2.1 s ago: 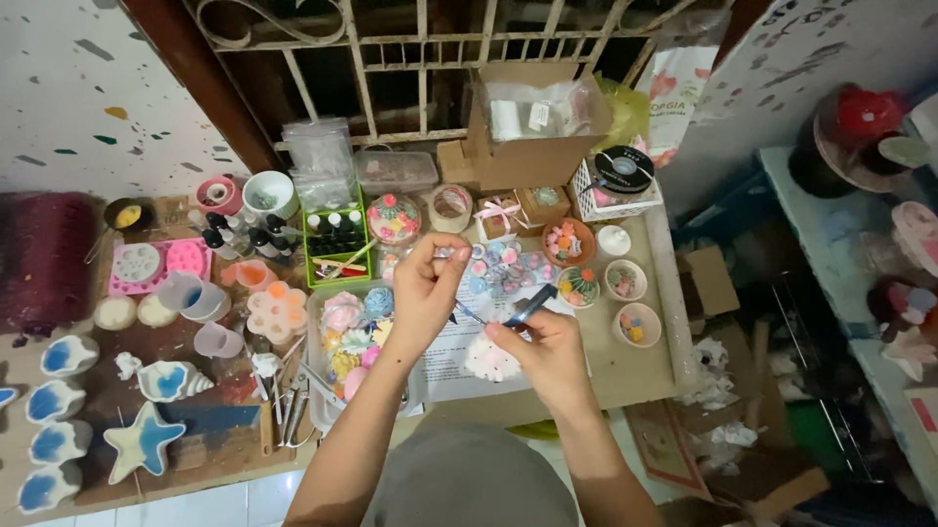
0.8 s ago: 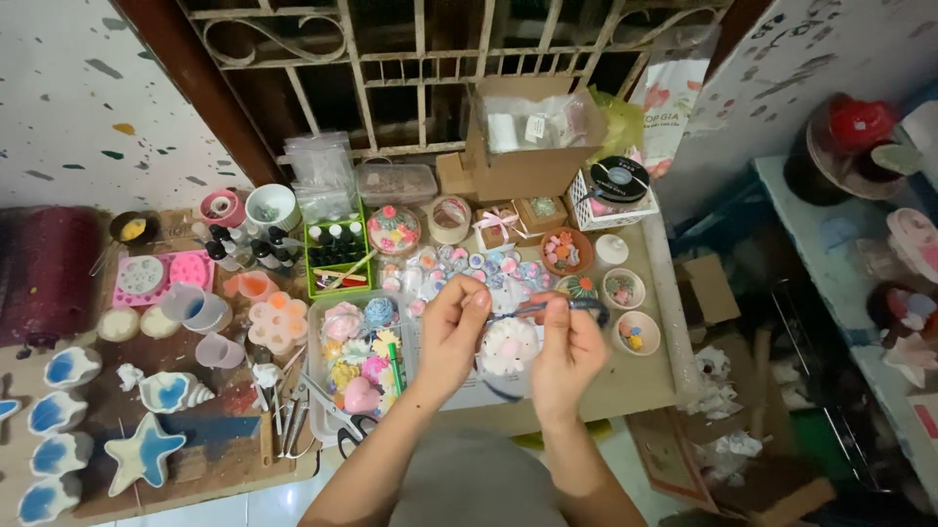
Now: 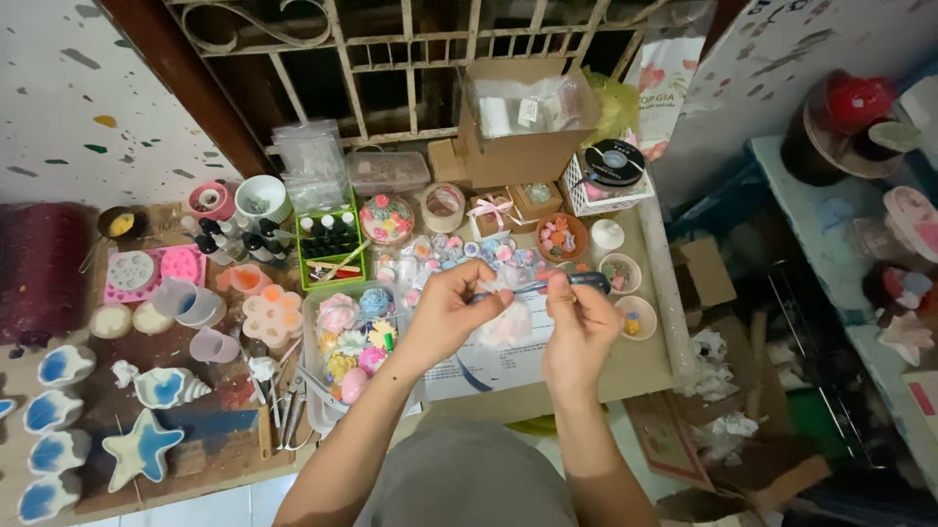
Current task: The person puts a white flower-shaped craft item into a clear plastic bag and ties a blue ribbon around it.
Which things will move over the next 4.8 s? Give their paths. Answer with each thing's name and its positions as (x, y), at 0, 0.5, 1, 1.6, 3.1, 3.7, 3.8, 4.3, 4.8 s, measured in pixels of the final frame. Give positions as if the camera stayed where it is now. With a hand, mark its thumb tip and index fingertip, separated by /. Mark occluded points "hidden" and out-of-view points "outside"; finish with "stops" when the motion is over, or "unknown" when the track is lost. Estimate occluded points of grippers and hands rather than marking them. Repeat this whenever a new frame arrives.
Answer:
blue ribbon: (528, 287) (525, 285) (510, 292) (510, 293) (510, 293) (506, 291) (506, 290) stops
left hand: (508, 300)/(495, 300) (504, 290)/(492, 294) (501, 286)/(500, 276) (500, 287)/(500, 275) (496, 295)/(489, 287) (497, 292)/(496, 273) (498, 291)/(494, 269) (496, 289)/(484, 258) (501, 294)/(483, 257)
right hand: (562, 281)/(553, 295) (551, 289)/(544, 286) (517, 318)/(522, 302) (522, 311)/(519, 293) (522, 305)/(519, 289) (518, 297)/(510, 285) (518, 299)/(513, 288) (516, 305)/(516, 290) (520, 311)/(524, 296)

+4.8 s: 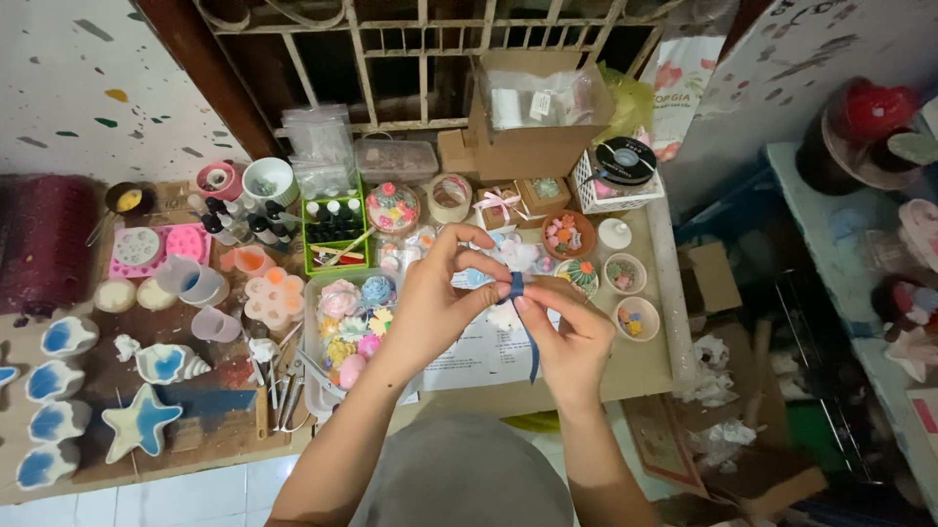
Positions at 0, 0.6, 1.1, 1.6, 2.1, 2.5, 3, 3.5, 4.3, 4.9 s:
white flower in sheer wrapping: (504, 310) (507, 310) (500, 312) (492, 303) (481, 302) (489, 301) (496, 293) (489, 289) (476, 293) (431, 319)
blue ribbon: (516, 284) (518, 281) (507, 289) (491, 265) (482, 268) (495, 272) (498, 267) (498, 269) (471, 270) (428, 305)
left hand: (503, 285)/(487, 247) (501, 282)/(481, 260) (471, 277)/(453, 270) (492, 268)/(486, 276) (484, 271)/(479, 273) (497, 275)/(492, 264) (480, 261)/(477, 256) (469, 260)/(467, 266) (436, 277)/(434, 271) (262, 436)/(266, 430)
right hand: (521, 303)/(526, 288) (529, 294)/(535, 285) (548, 294)/(542, 287) (533, 276)/(533, 265) (504, 298)/(508, 296) (508, 289)/(512, 274) (521, 269)/(515, 264) (521, 271)/(515, 268) (499, 268)/(500, 268) (441, 297)/(439, 288)

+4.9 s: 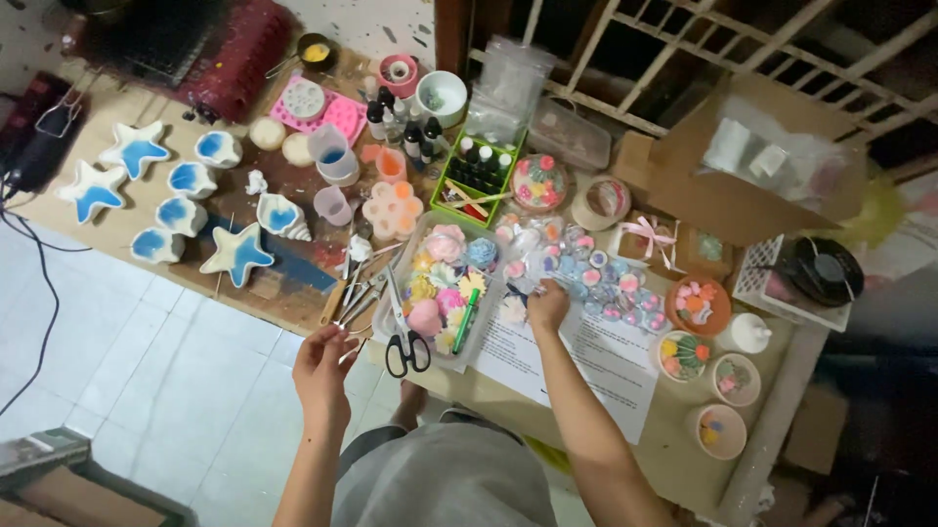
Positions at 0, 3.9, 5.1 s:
sheer dotted wrapping: hidden (829, 141) (292, 297)
left hand: (334, 335)/(338, 331) (340, 297)/(346, 302) (263, 288)/(264, 294)
right hand: (533, 291)/(535, 283) (935, 107)/(936, 111) (484, 303)/(484, 295)

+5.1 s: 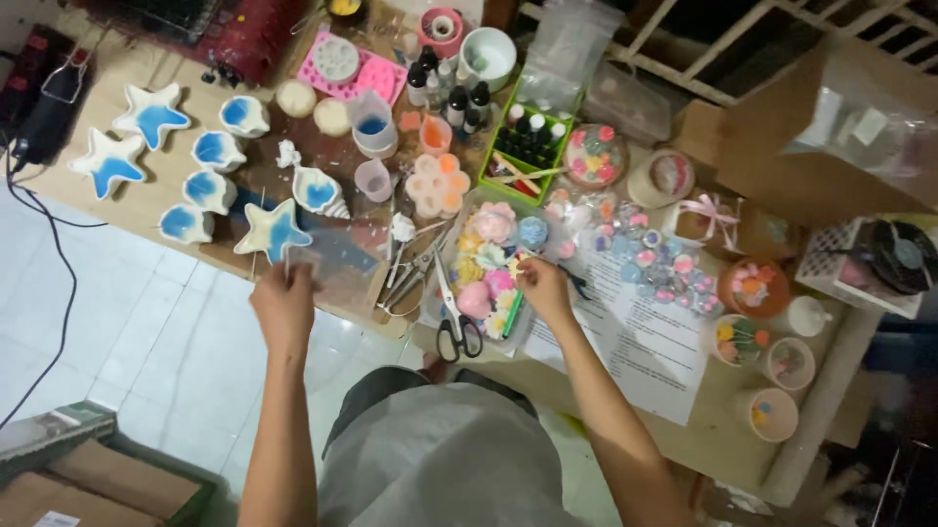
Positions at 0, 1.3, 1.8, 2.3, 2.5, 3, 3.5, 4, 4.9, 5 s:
sheer dotted wrapping: (334, 274) (350, 270) (346, 269) (339, 268) (344, 267) (352, 256) (478, 341) (578, 428) (593, 414) (594, 415)
white daisy-shaped craft flower: hidden hidden hidden hidden hidden (496, 283) (563, 386) (632, 388) (623, 365) (637, 366)
white daisy-shaped craft flower: (517, 268) (487, 281) (479, 264) (451, 258) stops
left hand: (306, 265)/(305, 270) (337, 262)/(349, 259) (333, 264)/(345, 259) (328, 266)/(337, 256) (334, 263)/(342, 252) (347, 269)/(352, 243) (447, 296)/(470, 286) (559, 342)/(592, 333) (573, 308)/(600, 317) (576, 306)/(603, 320)
right hand: (522, 274)/(523, 267) (504, 288)/(507, 279) (495, 268)/(499, 265) (508, 275)/(513, 266) (498, 301)/(507, 278) (499, 284)/(505, 272) (595, 383)/(588, 352) (635, 405)/(657, 358) (601, 389)/(669, 399) (608, 388)/(684, 404)

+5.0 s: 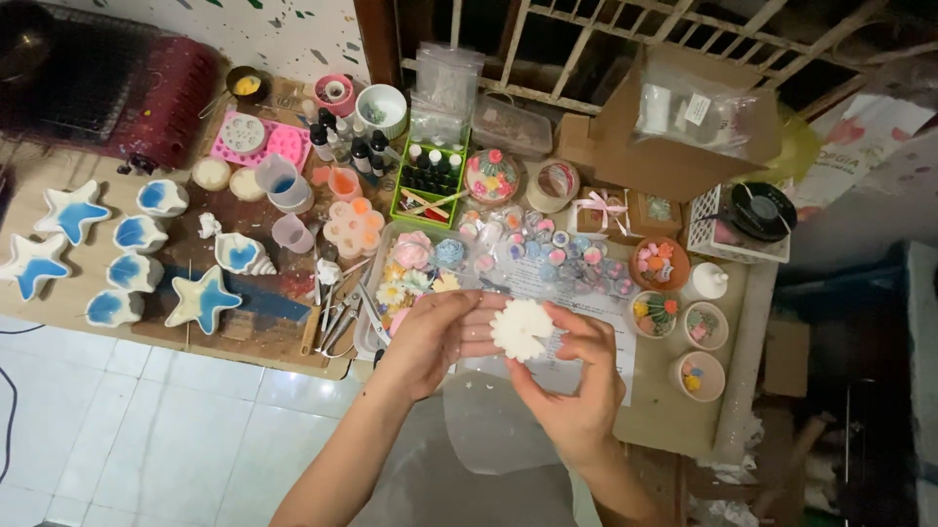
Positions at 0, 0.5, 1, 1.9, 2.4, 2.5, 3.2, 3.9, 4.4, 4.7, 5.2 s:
sheer dotted wrapping: (501, 384) (500, 379) (500, 371) (516, 345) (509, 334) (509, 334) (513, 331) (525, 311) (547, 290) (562, 292) (559, 295)
white daisy-shaped craft flower: (522, 329) (520, 325) (517, 319) (506, 307) (512, 297) (513, 297) (522, 297) (536, 286) (542, 278) (561, 279) (570, 273)
left hand: (471, 293)/(502, 303) (468, 289)/(498, 301) (491, 317)/(504, 293) (486, 314)/(490, 285) (499, 312)/(491, 277) (499, 312)/(492, 279) (499, 296)/(506, 275) (506, 302)/(506, 291) (536, 327)/(540, 283) (537, 330)/(538, 285) (478, 305)/(485, 288)
right hand: (507, 357)/(560, 349) (508, 357)/(562, 343) (507, 348)/(556, 335) (569, 319)/(576, 300) (513, 325)/(519, 306) (512, 325)/(517, 305) (536, 310)/(535, 293) (530, 298)/(535, 286) (552, 295)/(544, 300) (575, 278)/(569, 286) (593, 272)/(589, 260)

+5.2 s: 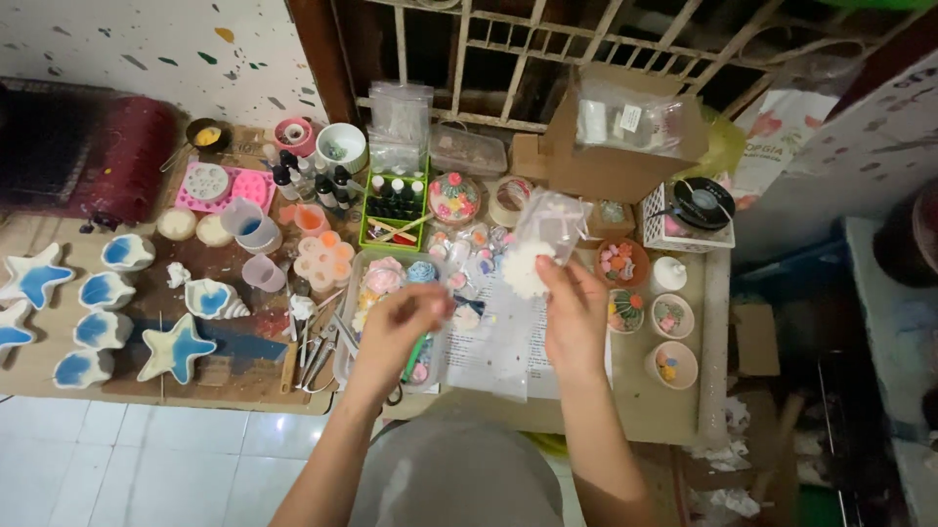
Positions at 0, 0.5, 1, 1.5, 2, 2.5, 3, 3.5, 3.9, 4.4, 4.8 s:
sheer dotted wrapping: (520, 290) (487, 280) (472, 265) (505, 281) (487, 271) (495, 324) (495, 337) (491, 368) (527, 311) (526, 331) (523, 343)
white daisy-shaped craft flower: (528, 268) (490, 258) (470, 246) (471, 265) (449, 255) (503, 303) (513, 289) (517, 317) (511, 318) (505, 337) (511, 347)
left hand: (446, 310)/(452, 293) (493, 272)/(498, 251) (471, 248)/(472, 241) (465, 262)/(464, 257) (447, 253)/(439, 261) (511, 311)/(513, 282) (516, 286)/(527, 278) (522, 313)/(527, 311) (513, 338)/(520, 321) (513, 362)/(518, 340) (497, 365)/(515, 341)
right hand: (548, 264)/(543, 253) (540, 277)/(528, 270) (526, 346)/(487, 366) (478, 378)/(493, 299) (563, 355)/(576, 290) (552, 286)/(522, 285) (552, 322)/(539, 305) (525, 365)/(488, 357) (517, 355)/(544, 349) (522, 337)/(566, 312) (524, 338)/(571, 323)

